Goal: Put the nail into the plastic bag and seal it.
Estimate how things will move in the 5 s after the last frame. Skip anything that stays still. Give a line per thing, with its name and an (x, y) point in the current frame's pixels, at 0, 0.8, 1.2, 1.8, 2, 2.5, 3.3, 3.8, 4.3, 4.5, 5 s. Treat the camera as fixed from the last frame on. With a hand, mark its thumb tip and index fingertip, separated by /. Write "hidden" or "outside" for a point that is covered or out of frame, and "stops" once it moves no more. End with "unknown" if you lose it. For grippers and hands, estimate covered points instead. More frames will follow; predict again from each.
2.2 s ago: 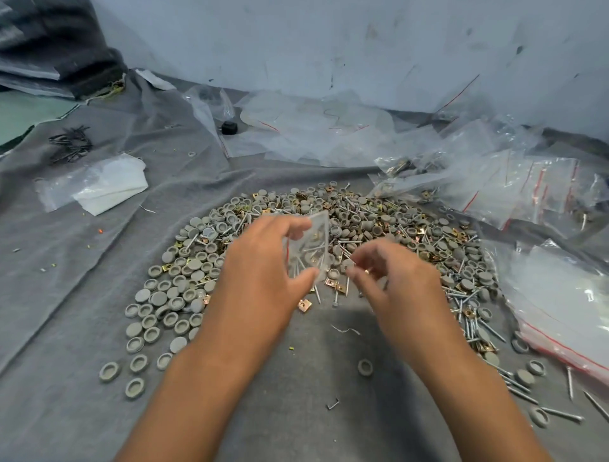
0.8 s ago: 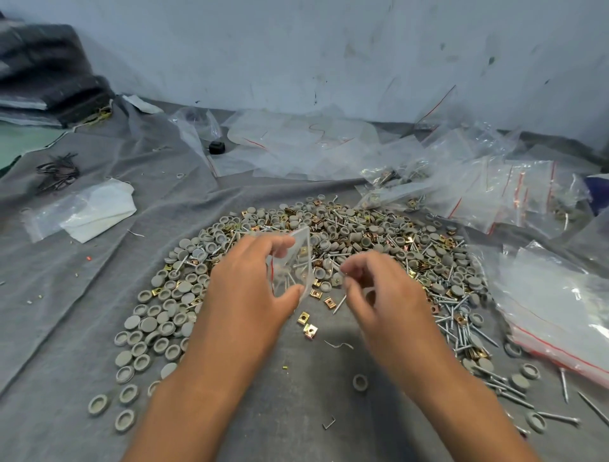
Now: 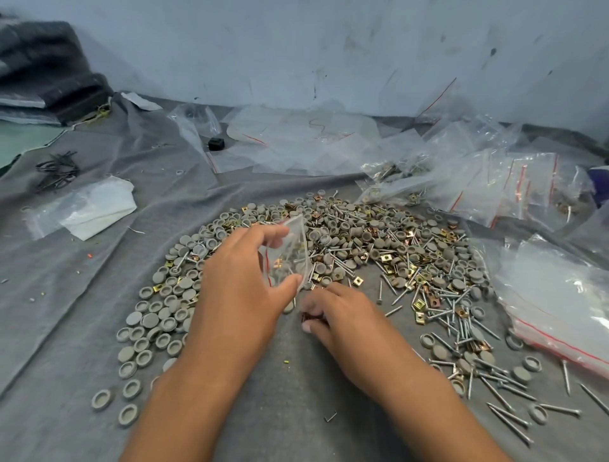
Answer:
clear zip bag with red seal: (287, 253) (310, 262) (308, 262) (292, 255) (297, 255) (301, 258) (292, 256) stops
square brass clip nut: (307, 318) (329, 261) hidden hidden hidden hidden hidden hidden hidden hidden hidden
left hand: (298, 281)/(289, 231) (321, 295)/(317, 247) (319, 290)/(316, 242) (304, 280)/(293, 234) (308, 279)/(299, 232) (312, 287)/(306, 237) (305, 282)/(296, 234) (305, 282)/(297, 234) (307, 283)/(298, 234) (308, 286)/(302, 237) (306, 283)/(297, 234)
right hand: (301, 317)/(298, 302) (340, 248)/(347, 244) (319, 257)/(328, 249) (321, 297)/(326, 294) (329, 288)/(327, 284) (337, 245)/(334, 244) (352, 280)/(352, 267) (332, 276)/(332, 274) (345, 268)/(339, 267) (326, 243)/(323, 241) (340, 266)/(332, 251)

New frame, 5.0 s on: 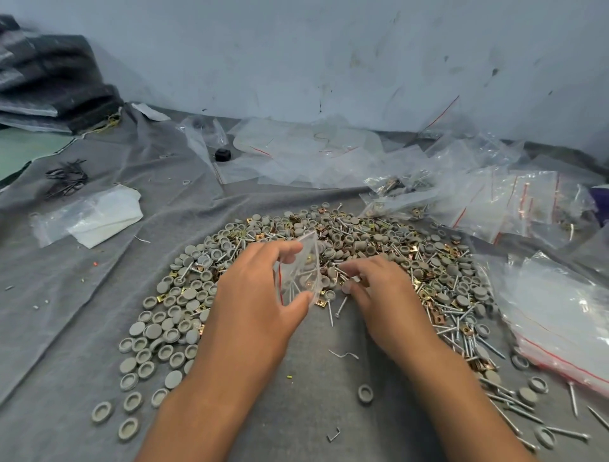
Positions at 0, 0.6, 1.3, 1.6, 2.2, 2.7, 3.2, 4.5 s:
clear zip bag with red seal: (300, 270) (300, 270) (300, 270) (303, 274) (302, 271) (297, 270) (302, 270) (279, 262)
grey plastic cap: hidden hidden (334, 279) (324, 263) hidden hidden hidden hidden
left hand: (312, 296)/(304, 248) (315, 294)/(308, 246) (313, 298)/(305, 249) (317, 295)/(311, 249) (314, 298)/(306, 250) (309, 295)/(301, 248) (312, 295)/(307, 249) (293, 286)/(286, 238)
right hand: (345, 280)/(337, 264) (319, 265)/(319, 257) (336, 282)/(334, 276) (322, 269)/(320, 260) (323, 302)/(327, 295) (332, 279)/(328, 271) (324, 263)/(323, 242) (353, 244)/(346, 253)

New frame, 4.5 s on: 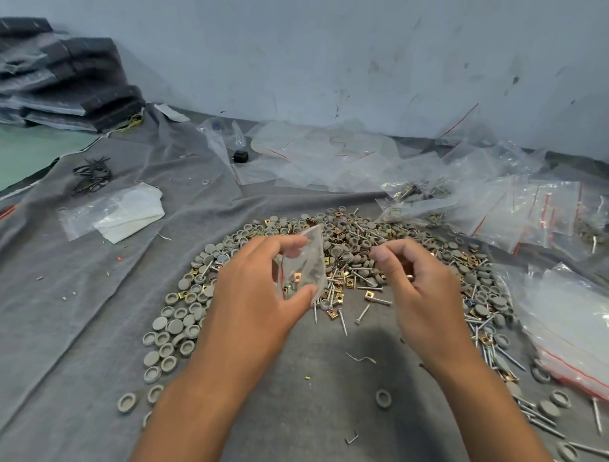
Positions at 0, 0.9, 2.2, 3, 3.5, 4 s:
clear zip bag with red seal: (304, 264) (367, 307) (374, 308) (392, 301) (393, 301) (384, 304)
left hand: (316, 289)/(311, 240) (393, 283)/(385, 258) (374, 275)/(372, 258) (385, 270)/(344, 237) (388, 267)/(352, 237) (398, 275)/(350, 249)
right hand: (377, 249)/(369, 258) (415, 269)/(402, 267) (429, 272)/(417, 264) (476, 262)/(457, 253) (465, 265)/(454, 259) (454, 268)/(446, 266)

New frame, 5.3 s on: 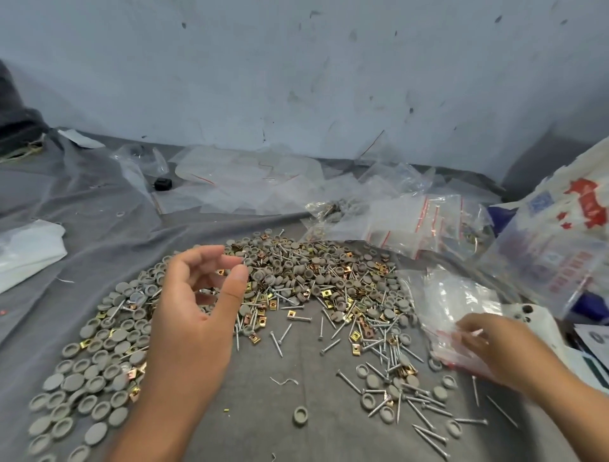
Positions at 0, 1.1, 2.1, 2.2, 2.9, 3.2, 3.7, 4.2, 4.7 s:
clear zip bag with red seal: (459, 319) (314, 268) (210, 292) (186, 297) (93, 283) (156, 289) (235, 305) (240, 310) (98, 273)
small bunch of grey plastic caps: hidden hidden hidden hidden (137, 423) (190, 345) (252, 306) (239, 316) hidden
left hand: (241, 270)/(227, 252) (323, 296)/(313, 303) (178, 302)/(199, 295) (151, 297)/(180, 281) (130, 276)/(115, 248) (177, 300)/(167, 258) (247, 322)/(246, 280) (253, 324)/(253, 281) (140, 266)/(100, 225)
right hand: (450, 340)/(452, 342) (324, 297)/(333, 277) (224, 315)/(237, 303) (206, 315)/(218, 304) (126, 418)/(129, 404) (183, 355)/(186, 347) (250, 310)/(252, 296) (243, 309)/(244, 309) (161, 424)/(156, 382)

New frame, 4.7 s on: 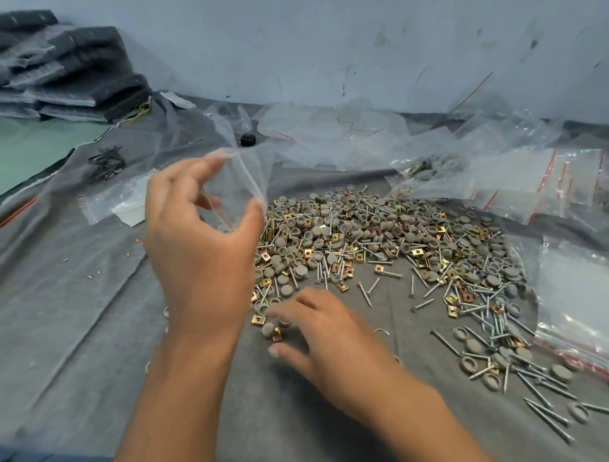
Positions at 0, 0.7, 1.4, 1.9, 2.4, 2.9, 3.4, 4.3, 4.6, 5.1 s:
clear zip bag with red seal: (238, 186) (251, 198) (314, 238) (348, 252) (278, 216) (288, 220) (293, 224) (304, 231) (302, 232) (313, 236)
small bunch of grey plastic caps: (270, 329) (291, 305) (340, 233) hidden hidden hidden hidden hidden hidden hidden
left hand: (256, 196)/(225, 152) (270, 212)/(242, 165) (323, 257)/(323, 209) (344, 273)/(352, 222) (296, 224)/(282, 185) (307, 232)/(290, 189) (310, 239)/(297, 194) (321, 249)/(310, 203) (318, 249)/(308, 203) (328, 252)/(318, 208)
right hand: (266, 344)/(260, 309) (272, 313)/(282, 303) (323, 231)/(328, 215) (326, 242)/(342, 242) (369, 266)/(365, 252) (374, 269)/(375, 269) (366, 264)/(364, 267) (332, 280)/(339, 261) (343, 282)/(341, 278) (358, 242)/(354, 245)

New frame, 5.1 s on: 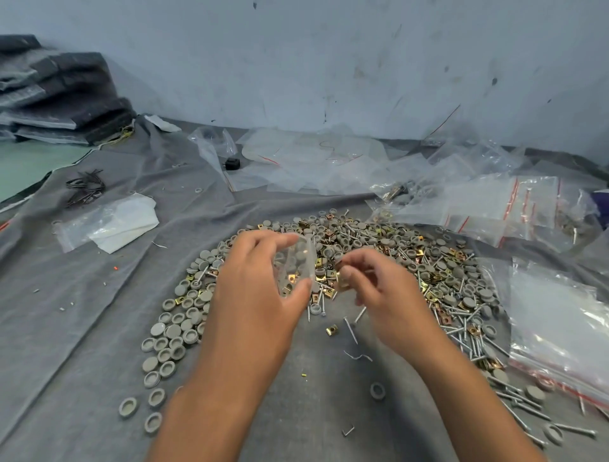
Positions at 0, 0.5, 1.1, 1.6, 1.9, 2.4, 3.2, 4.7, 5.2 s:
clear zip bag with red seal: (296, 264) (309, 272) (302, 269) (302, 272) (308, 280) (280, 258) (265, 257) (320, 286) (310, 278)
left hand: (311, 279)/(301, 237) (323, 287)/(319, 243) (317, 283)/(310, 239) (313, 287)/(308, 241) (324, 296)/(320, 245) (294, 273)/(283, 227) (278, 268)/(265, 224) (331, 296)/(324, 251) (327, 283)/(322, 247)
right hand: (341, 268)/(337, 271) (330, 252)/(329, 237) (329, 270)/(335, 261) (308, 357)/(309, 351) (317, 268)/(319, 256) (319, 331)/(319, 326) (230, 348)/(229, 330) (327, 262)/(323, 248) (322, 258)/(316, 241)

